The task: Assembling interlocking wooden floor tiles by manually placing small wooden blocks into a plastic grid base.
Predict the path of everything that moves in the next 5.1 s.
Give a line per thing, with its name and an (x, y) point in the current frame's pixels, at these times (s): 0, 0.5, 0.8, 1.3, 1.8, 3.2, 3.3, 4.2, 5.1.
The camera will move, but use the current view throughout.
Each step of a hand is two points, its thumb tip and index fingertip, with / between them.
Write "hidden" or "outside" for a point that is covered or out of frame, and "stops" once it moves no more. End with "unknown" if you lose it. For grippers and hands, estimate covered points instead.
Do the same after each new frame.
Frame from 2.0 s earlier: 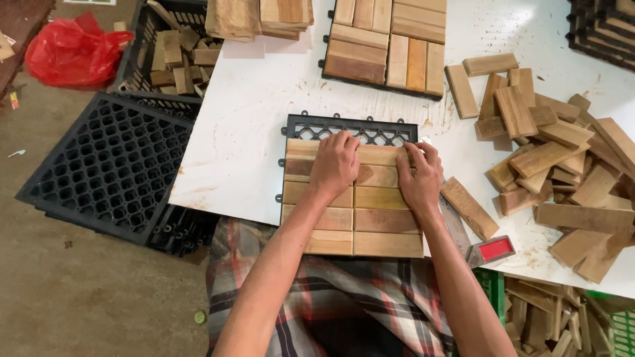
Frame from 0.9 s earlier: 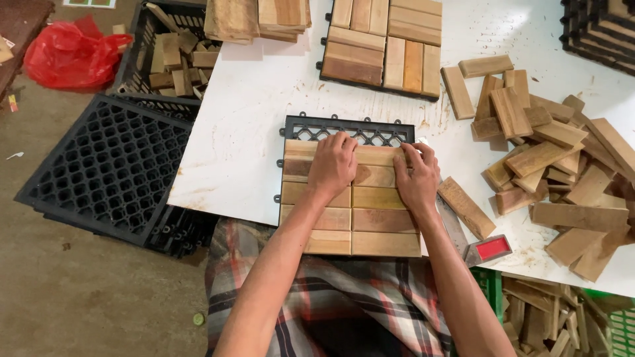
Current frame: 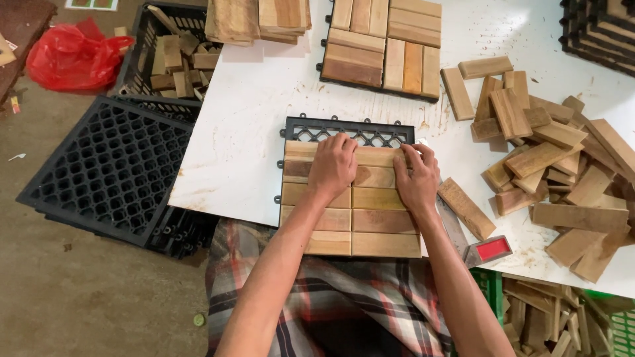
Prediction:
left hand: (353, 154)/(353, 152) (353, 155)/(353, 151) (352, 154)/(353, 152) (352, 155)/(353, 152) (352, 154)/(353, 152) (310, 174)/(304, 154) (308, 175)/(303, 156) stops
right hand: (397, 158)/(402, 146) (397, 158)/(401, 146) (397, 158)/(401, 146) (397, 158)/(402, 146) (398, 158)/(402, 145) (383, 172)/(391, 156) (386, 173)/(393, 158) (486, 137)/(512, 112) (439, 117)/(448, 108)

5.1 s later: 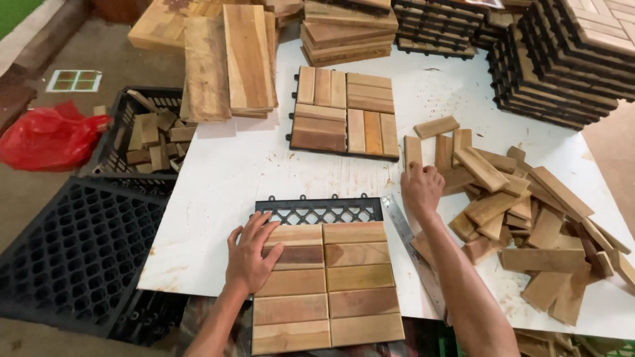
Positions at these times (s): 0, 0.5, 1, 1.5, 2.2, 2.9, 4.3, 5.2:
light tan wooden slat: (413, 156) (371, 205) (320, 240) (286, 211) stops
wooden slat with streaked grain: (481, 169) (481, 169) (481, 169) (481, 169) (481, 169) (455, 175) (327, 259) (117, 161)
left hand: (284, 244)/(281, 226) (284, 244)/(279, 225) (274, 240)/(275, 228) (264, 232)/(252, 209) (268, 234)/(259, 215) (269, 236)/(259, 217) (298, 243)/(306, 243) (204, 249)/(206, 227)
right hand: (404, 172)/(411, 164) (375, 229)/(377, 203) (342, 260)/(339, 228) (310, 221)/(298, 197) (322, 243)/(329, 214) (451, 188)/(461, 184) (359, 260)/(358, 242) (196, 249)/(212, 207)

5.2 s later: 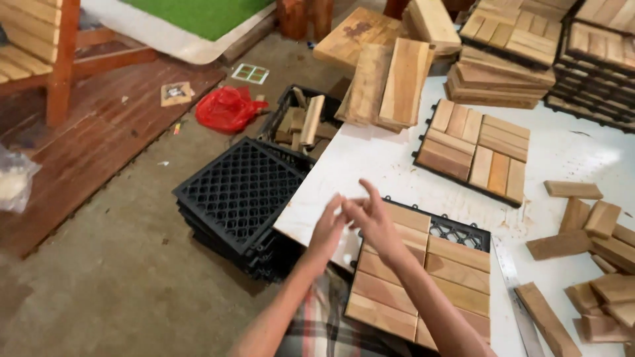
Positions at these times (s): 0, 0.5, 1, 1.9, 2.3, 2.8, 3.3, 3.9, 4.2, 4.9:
black plastic grid base with wooden slats: (425, 270) (425, 270) (425, 270) (425, 270) (425, 270) (425, 270) (425, 270) (425, 270) (425, 270) (417, 299)
orange-brown wooden slat: (632, 281) (632, 281) (620, 282) (453, 294) (458, 266) (463, 230) (462, 227) (461, 207) stops
left hand: (347, 207)/(341, 196) (372, 256)/(364, 229) (373, 257)/(364, 230) (424, 282)/(428, 276) (439, 256)/(426, 249) (437, 239)/(436, 214) (442, 239)/(440, 217) (434, 234)/(436, 215) (433, 239)/(424, 214) (384, 340)/(369, 281)
right hand: (346, 203)/(358, 180) (553, 275)/(580, 263) (598, 283)/(608, 282) (507, 320)/(500, 329) (488, 283)/(492, 268) (472, 244)/(494, 236) (460, 242)/(478, 232) (455, 240)/(467, 223) (469, 244)/(479, 229) (444, 339)/(463, 309)

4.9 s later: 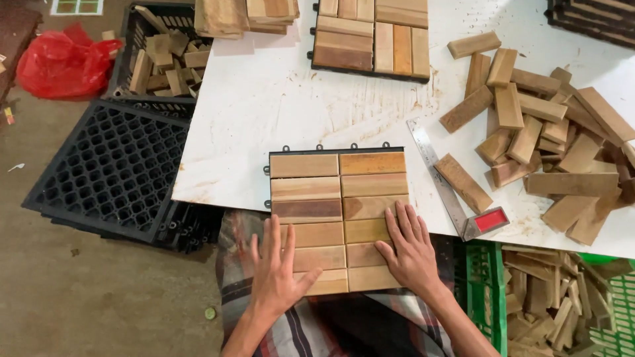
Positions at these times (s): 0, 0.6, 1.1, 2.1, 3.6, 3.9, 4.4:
black plastic grid base with wooden slats: (342, 220) (344, 152) (343, 156) (342, 157) (352, 165) stops
bunch of three wooden slats: (315, 258) (315, 258) (315, 258) (315, 258) (324, 208) (317, 186) (318, 190)
left hand: (322, 270)/(291, 223) (318, 181)/(295, 148) (282, 191)/(278, 169) (306, 207)/(278, 176) (283, 202)/(292, 190) (279, 201)/(287, 185) (280, 202)/(287, 186)
right hand: (377, 244)/(387, 211) (376, 178)/(387, 154) (395, 195)/(406, 169) (398, 194)/(406, 172) (333, 228)/(331, 194) (331, 203)/(326, 171) (330, 208)/(325, 176)

